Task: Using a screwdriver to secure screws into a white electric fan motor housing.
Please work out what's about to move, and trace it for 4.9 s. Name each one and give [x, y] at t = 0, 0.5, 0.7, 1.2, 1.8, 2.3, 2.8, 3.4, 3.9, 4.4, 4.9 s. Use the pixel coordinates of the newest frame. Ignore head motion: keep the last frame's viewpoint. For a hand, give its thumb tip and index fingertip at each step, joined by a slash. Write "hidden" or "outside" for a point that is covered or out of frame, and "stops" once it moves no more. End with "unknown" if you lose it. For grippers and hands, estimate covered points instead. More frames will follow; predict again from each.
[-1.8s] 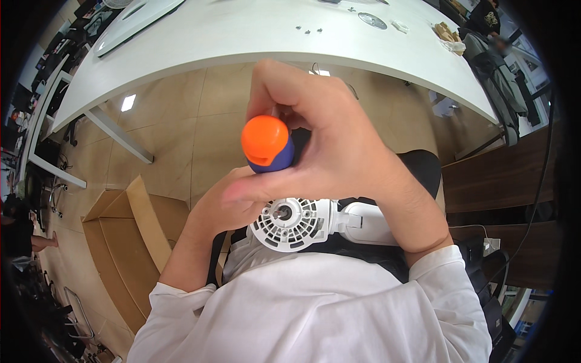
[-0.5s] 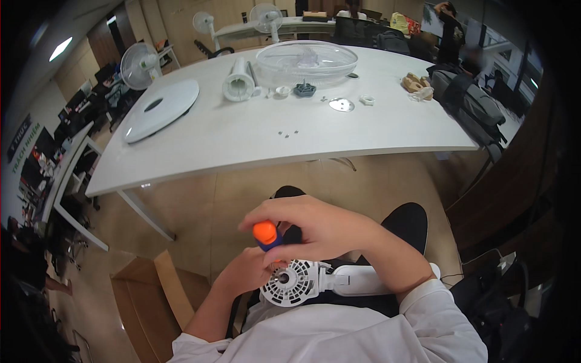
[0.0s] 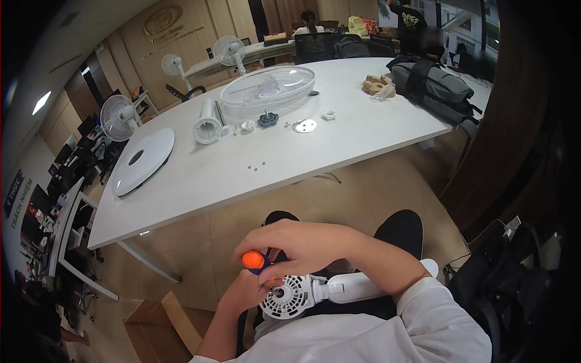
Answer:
orange and blue screwdriver: [258, 265] [268, 262] [268, 254] [263, 261] [260, 257] [259, 258] [256, 260] [263, 268] [257, 266] [259, 277] hidden
left hand: [274, 284]/[280, 272] [285, 280]/[283, 272] [284, 277]/[287, 268] [281, 280]/[284, 273] [284, 275]/[288, 268] [284, 276]/[287, 266] [279, 279]/[284, 270] [283, 278]/[286, 271] [285, 278]/[285, 270] [282, 278]/[284, 274] [279, 279]/[282, 274]
right hand: [262, 284]/[248, 258] [273, 288]/[253, 258] [264, 274]/[254, 242] [269, 275]/[255, 249] [263, 261]/[260, 243] [256, 267]/[266, 239] [268, 255]/[278, 241] [282, 252]/[288, 243] [278, 252]/[281, 242] [272, 253]/[280, 249] [282, 255]/[289, 246]

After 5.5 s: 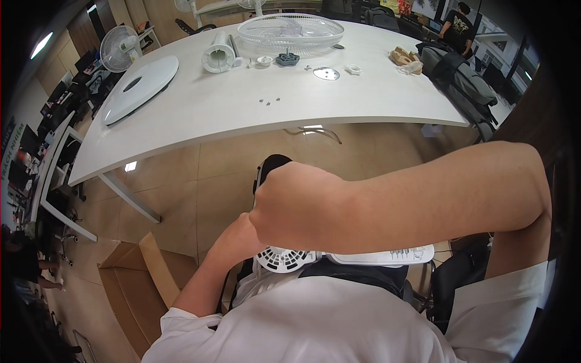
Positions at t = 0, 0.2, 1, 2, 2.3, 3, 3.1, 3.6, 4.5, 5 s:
orange and blue screwdriver: hidden hidden [302, 92] [318, 140] [322, 163] [338, 185] [337, 187] stops
white fan motor housing: [289, 257] [290, 256] [289, 243] stops
left hand: [273, 232]/[276, 224] [280, 225]/[281, 215] [291, 216]/[286, 207] [300, 186]/[291, 179] [298, 186]/[297, 177] [292, 182]/[290, 180] [293, 182]/[291, 181] [294, 185]/[293, 183] [295, 185]/[300, 181] [294, 186]/[299, 182]
right hand: [309, 223]/[308, 221] [304, 226]/[297, 221] [307, 113]/[303, 102] [303, 158]/[311, 150] [305, 183]/[316, 174] [332, 195]/[335, 196] [332, 198]/[334, 198] [332, 203]/[334, 201] [330, 202]/[331, 201] [330, 199]/[328, 197]

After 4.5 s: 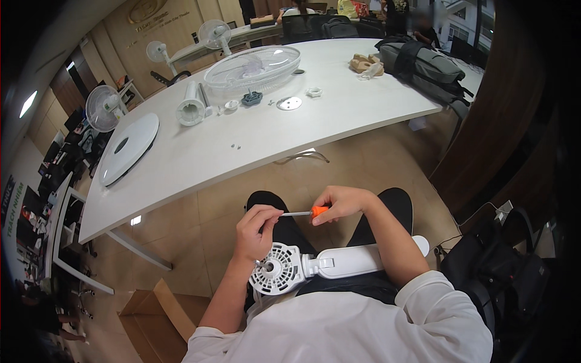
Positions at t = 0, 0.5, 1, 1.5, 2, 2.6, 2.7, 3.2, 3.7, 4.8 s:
orange and blue screwdriver: [318, 212] [318, 212] [317, 213] [315, 215] [311, 218] [306, 225] [307, 228] [314, 233] [312, 237] [311, 244]
small metal screw: hidden hidden hidden hidden [268, 210] [265, 207] [270, 207] [274, 221] [270, 230] [272, 248]
left hand: [277, 216]/[280, 211] [277, 216]/[280, 212] [276, 217]/[280, 212] [278, 219]/[280, 211] [273, 220]/[259, 193] [282, 303]/[263, 244] [286, 297]/[261, 244] [286, 297]/[263, 244] [287, 303]/[272, 250] [290, 295]/[271, 245]
right hand: [314, 224]/[317, 222] [313, 221]/[313, 219] [313, 223]/[312, 218] [309, 224]/[309, 220] [308, 233]/[303, 223] [307, 258]/[302, 233] [309, 262]/[303, 233] [314, 269]/[312, 238] [311, 272]/[311, 241] [309, 276]/[314, 245]

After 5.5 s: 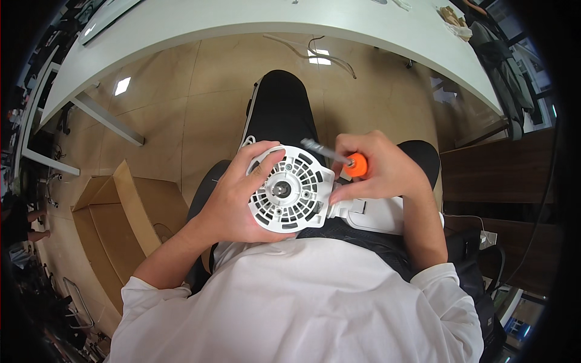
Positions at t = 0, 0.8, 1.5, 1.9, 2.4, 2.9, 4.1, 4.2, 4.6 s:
orange and blue screwdriver: [355, 165] [456, 192] [393, 184] [359, 200] [347, 199] [335, 184] [320, 141] [338, 159] [324, 165]
white fan motor housing: [290, 190] [293, 190] [292, 190] [291, 191] [288, 190] [290, 188] [288, 218] [296, 210] [277, 190]
small metal screw: [305, 142] [344, 137] [309, 187] [301, 197] hidden hidden hidden hidden hidden
left hand: [286, 229]/[288, 154] [290, 229]/[287, 150] [293, 234]/[265, 132] [293, 234]/[264, 132] [290, 233]/[265, 132] [300, 215]/[314, 169] [302, 196]/[303, 180] [300, 200]/[302, 185] [306, 190]/[309, 174]
right hand: [333, 203]/[353, 167] [474, 206]/[471, 188] [369, 246]/[383, 172] [327, 260]/[338, 191] [319, 224]/[315, 176] [304, 225]/[326, 181] [272, 216]/[269, 127] [303, 233]/[280, 142] [275, 202]/[297, 124]

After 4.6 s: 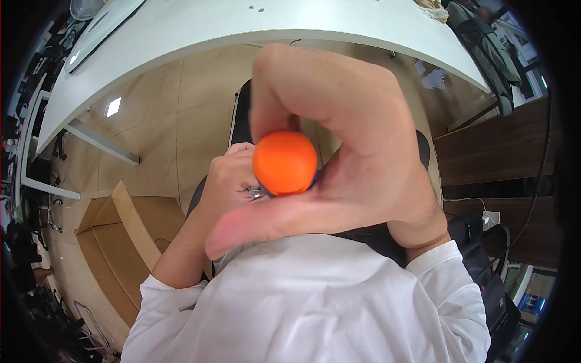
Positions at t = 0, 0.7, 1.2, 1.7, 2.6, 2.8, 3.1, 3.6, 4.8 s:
orange and blue screwdriver: [285, 166] [270, 164] [296, 185] [301, 203] [303, 186] [290, 158] [262, 171] [275, 198] [293, 192]
white fan motor housing: [263, 195] [283, 206] [276, 213] [274, 220] [270, 200] [274, 227] [278, 218] hidden [274, 213]
left hand: [291, 191]/[291, 175] [284, 205]/[286, 190] [285, 193]/[286, 179] [283, 201]/[284, 182] [293, 206]/[292, 159] [297, 203]/[291, 155] [288, 197]/[280, 153] [283, 205]/[286, 174] [291, 196]/[286, 168]
right hand: [247, 206]/[254, 133] [259, 249]/[231, 135] [278, 189]/[249, 141] [302, 213]/[289, 186] [270, 224]/[279, 172] [225, 218]/[237, 179] [244, 227]/[242, 189] [223, 245]/[216, 207] [284, 226]/[283, 178]

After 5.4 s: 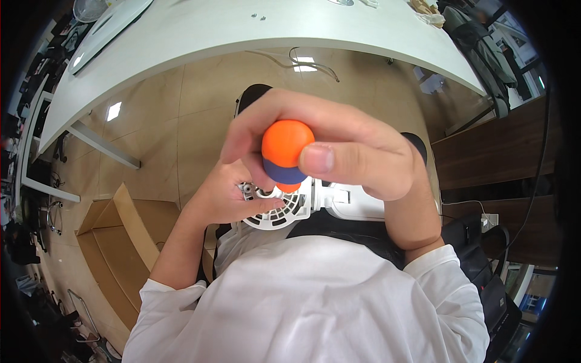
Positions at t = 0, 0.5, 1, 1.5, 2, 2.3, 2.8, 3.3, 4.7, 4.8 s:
orange and blue screwdriver: [287, 159] [279, 172] [282, 166] [285, 171] [272, 178] [345, 120] [299, 137] [326, 122] [326, 96] [320, 96]
white fan motor housing: [280, 200] [276, 227] [266, 222] [261, 222] [253, 216] [272, 192] stops
small metal screw: [253, 15] [253, 15] [253, 15] [253, 15] [253, 15] [253, 15] [253, 15] hidden [289, 84] [285, 84]
left hand: [278, 208]/[276, 180] [272, 202]/[276, 164] [291, 187]/[288, 160] [286, 189]/[285, 166] [260, 188]/[269, 164] [268, 141]/[281, 138] [247, 52]/[257, 46] [248, 20]/[252, 11] [251, 106]/[245, 77] [248, 106]/[242, 78]
right hand: [296, 214]/[249, 162] [239, 210]/[249, 181] [226, 159]/[248, 154] [234, 152]/[254, 155] [223, 174]/[247, 169] [277, 111]/[301, 109] [280, 133]/[293, 131] [344, 94]/[340, 98] [371, 81]/[346, 85] [363, 79]/[340, 85]

